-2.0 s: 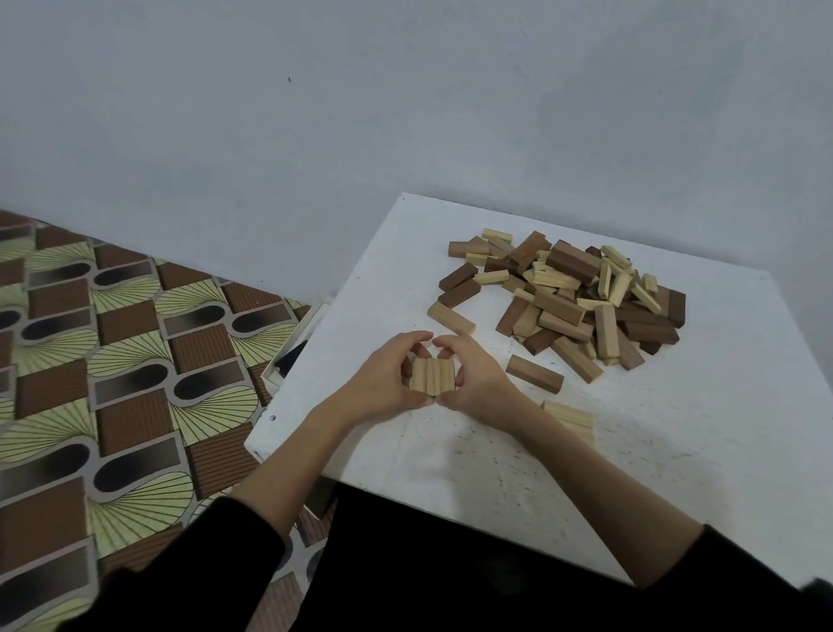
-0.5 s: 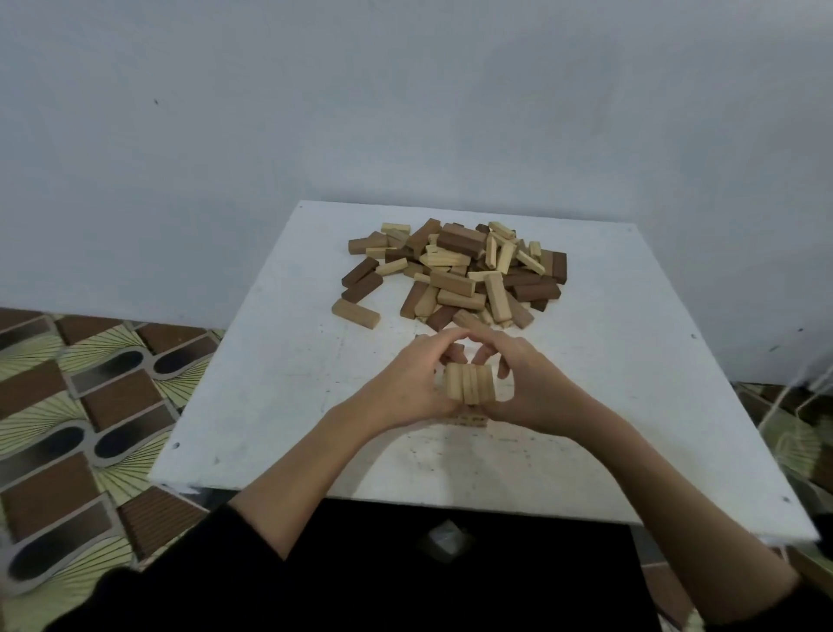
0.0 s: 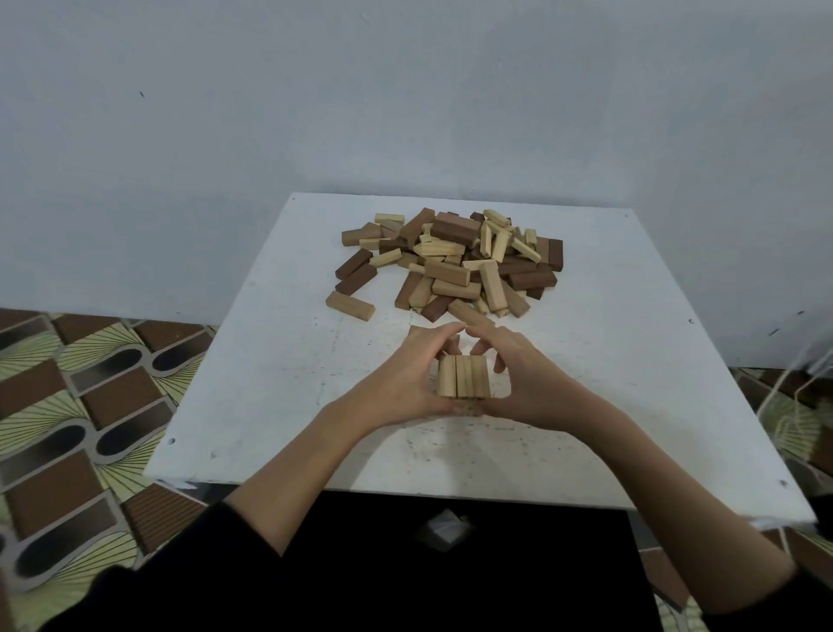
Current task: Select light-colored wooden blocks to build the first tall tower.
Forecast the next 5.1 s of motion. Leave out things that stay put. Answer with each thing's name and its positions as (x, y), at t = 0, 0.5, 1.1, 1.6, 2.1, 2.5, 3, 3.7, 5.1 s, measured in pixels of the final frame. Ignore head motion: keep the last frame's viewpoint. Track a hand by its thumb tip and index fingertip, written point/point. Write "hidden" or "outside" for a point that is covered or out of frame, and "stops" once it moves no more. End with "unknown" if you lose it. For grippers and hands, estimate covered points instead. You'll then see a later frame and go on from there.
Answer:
left hand: (474, 408)/(467, 322) (473, 403)/(467, 322) (473, 405)/(467, 321) (466, 415)/(434, 324) (464, 415)/(431, 329) (466, 415)/(432, 330) (462, 415)/(432, 314) (470, 406)/(449, 305) (465, 414)/(435, 339)
right hand: (462, 402)/(458, 324) (456, 400)/(456, 324) (456, 403)/(453, 331) (447, 414)/(485, 320) (447, 415)/(486, 336) (447, 415)/(486, 338) (461, 415)/(481, 319) (458, 404)/(463, 327) (456, 414)/(486, 348)

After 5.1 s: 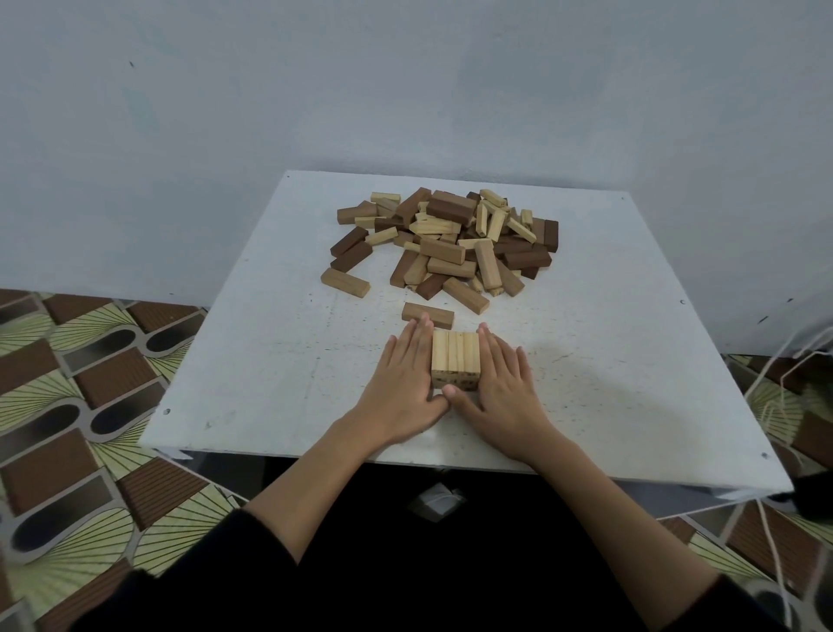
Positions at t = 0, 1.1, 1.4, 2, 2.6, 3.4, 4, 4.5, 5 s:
row of three light wooden blocks: hidden hidden hidden hidden hidden hidden (388, 188) (354, 276) (332, 334)
left hand: (457, 387)/(428, 315) (452, 386)/(424, 312) (454, 386)/(428, 313) (397, 315)/(397, 291) (384, 231)/(378, 226) (361, 213)/(368, 208) (385, 188)/(371, 197) (327, 250)/(325, 261) (318, 319)/(309, 313)
right hand: (447, 385)/(478, 324) (446, 388)/(482, 320) (448, 387)/(481, 321) (490, 295)/(487, 279) (431, 216)/(418, 210) (399, 180)/(399, 170) (400, 178)/(401, 174) (350, 250)/(353, 250) (346, 298)/(344, 292)

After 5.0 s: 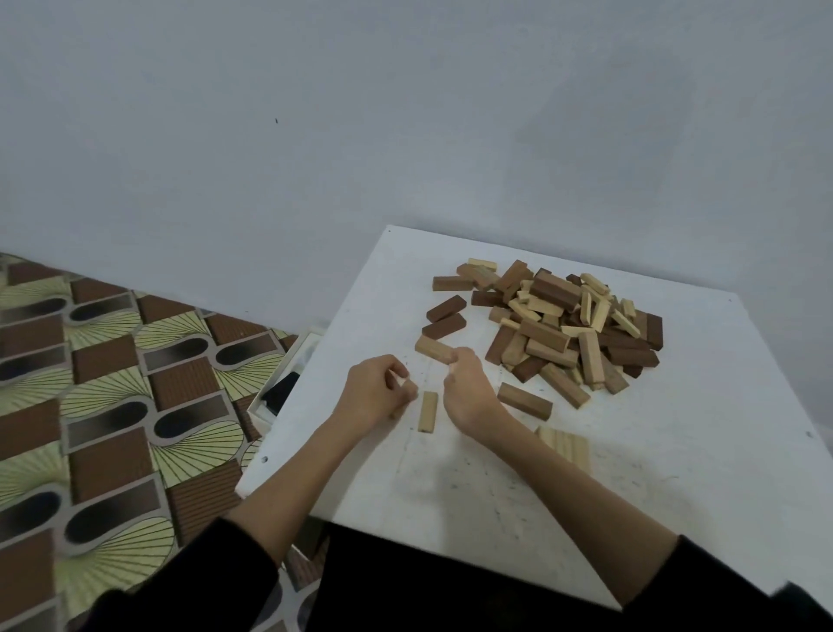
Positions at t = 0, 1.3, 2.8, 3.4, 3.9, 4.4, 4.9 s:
row of three light wooden blocks: (426, 404) (440, 406) (430, 399) (434, 380) (558, 414) (567, 448) (567, 451)
left hand: (414, 387)/(406, 379) (436, 422)/(446, 362) (438, 422)/(428, 357) (439, 401)/(431, 337) (574, 444)/(569, 358) (577, 479)/(574, 390) (568, 487)/(568, 392)
right hand: (446, 371)/(442, 362) (471, 404)/(458, 390) (460, 400)/(451, 383) (463, 374)/(455, 339) (561, 441)/(557, 372) (574, 472)/(572, 405) (556, 482)/(564, 404)

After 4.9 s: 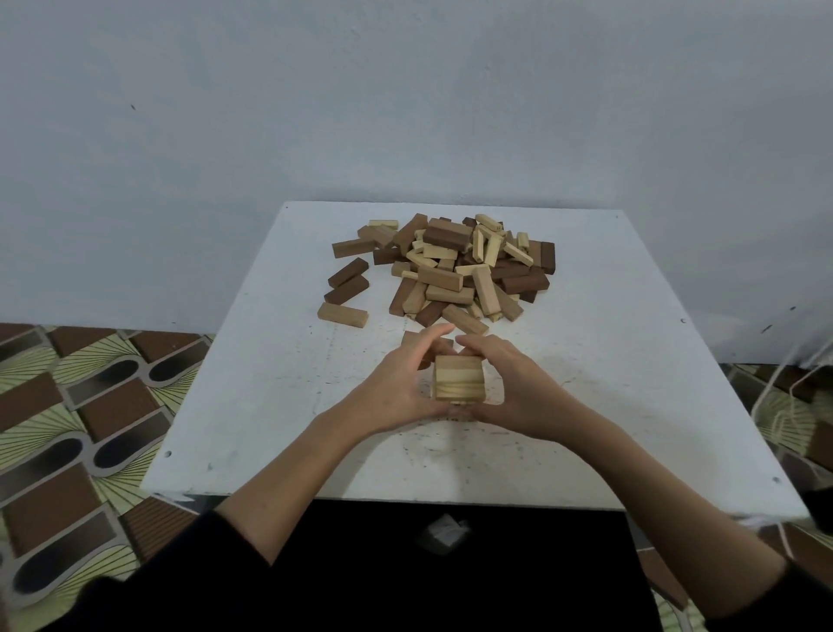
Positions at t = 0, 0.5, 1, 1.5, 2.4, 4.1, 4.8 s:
left hand: (464, 410)/(455, 325) (460, 408)/(451, 327) (465, 419)/(436, 341) (459, 423)/(427, 340) (458, 427)/(429, 342) (463, 408)/(448, 310) (421, 348)/(431, 345)
right hand: (450, 408)/(451, 336) (448, 404)/(450, 335) (442, 415)/(478, 337) (438, 409)/(479, 339) (456, 402)/(480, 341) (449, 408)/(455, 320) (497, 358)/(467, 363)

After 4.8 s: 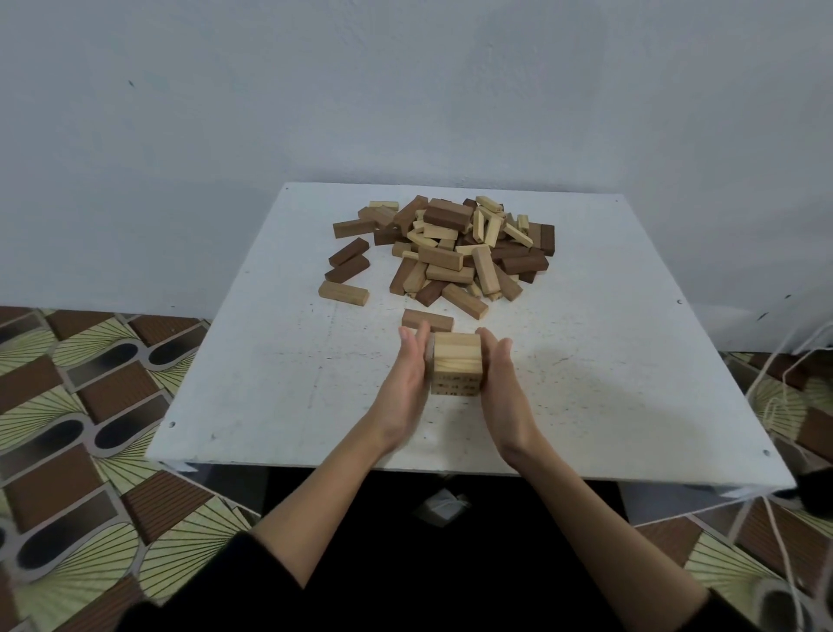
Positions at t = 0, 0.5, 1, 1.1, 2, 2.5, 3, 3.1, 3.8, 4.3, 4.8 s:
left hand: (421, 320)/(431, 321) (428, 334)/(436, 324) (429, 336)/(437, 323) (429, 333)/(437, 322) (414, 257)/(416, 245) (407, 251)/(417, 242) (397, 253)/(401, 253) (387, 242)/(389, 246) (326, 343)/(341, 320) (322, 342)/(328, 318) (345, 363)/(338, 309)
right hand: (496, 330)/(466, 339) (487, 330)/(468, 333) (498, 338)/(473, 323) (498, 335)/(470, 322) (477, 246)/(464, 238) (512, 205)/(515, 191) (509, 227)/(516, 225) (506, 218)/(518, 215) (342, 316)/(357, 321) (371, 306)/(373, 303) (371, 323)/(365, 324)

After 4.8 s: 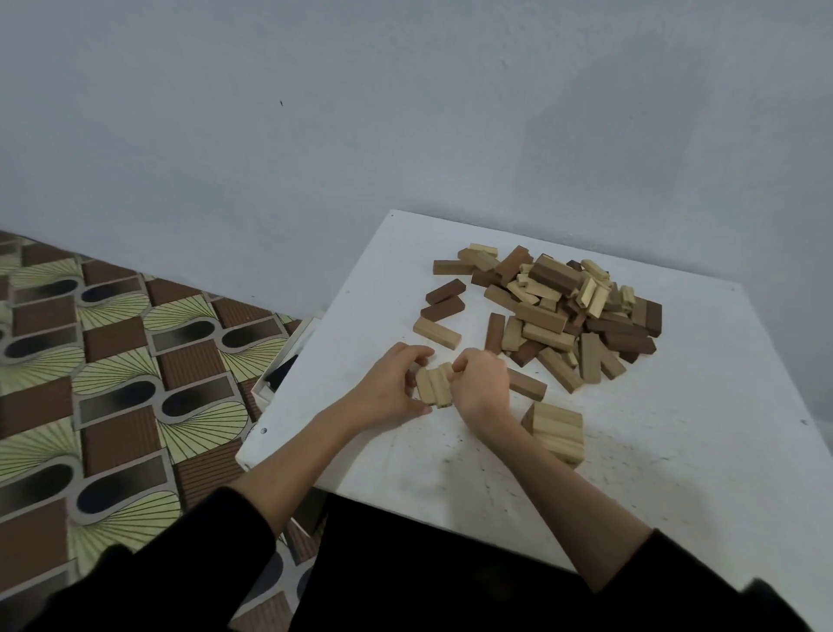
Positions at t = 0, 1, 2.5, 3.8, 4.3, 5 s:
row of three light wooden blocks: (436, 386) (432, 387) (559, 423) (561, 427) stops
left hand: (430, 407)/(432, 350) (434, 408)/(433, 346) (561, 448)/(576, 369) (562, 467)/(556, 360) (529, 385)/(543, 386) (536, 390)/(571, 409)
right hand: (462, 371)/(455, 370) (431, 403)/(439, 343) (549, 446)/(561, 361) (548, 462)/(571, 359) (628, 404)/(577, 389) (616, 406)/(560, 393)

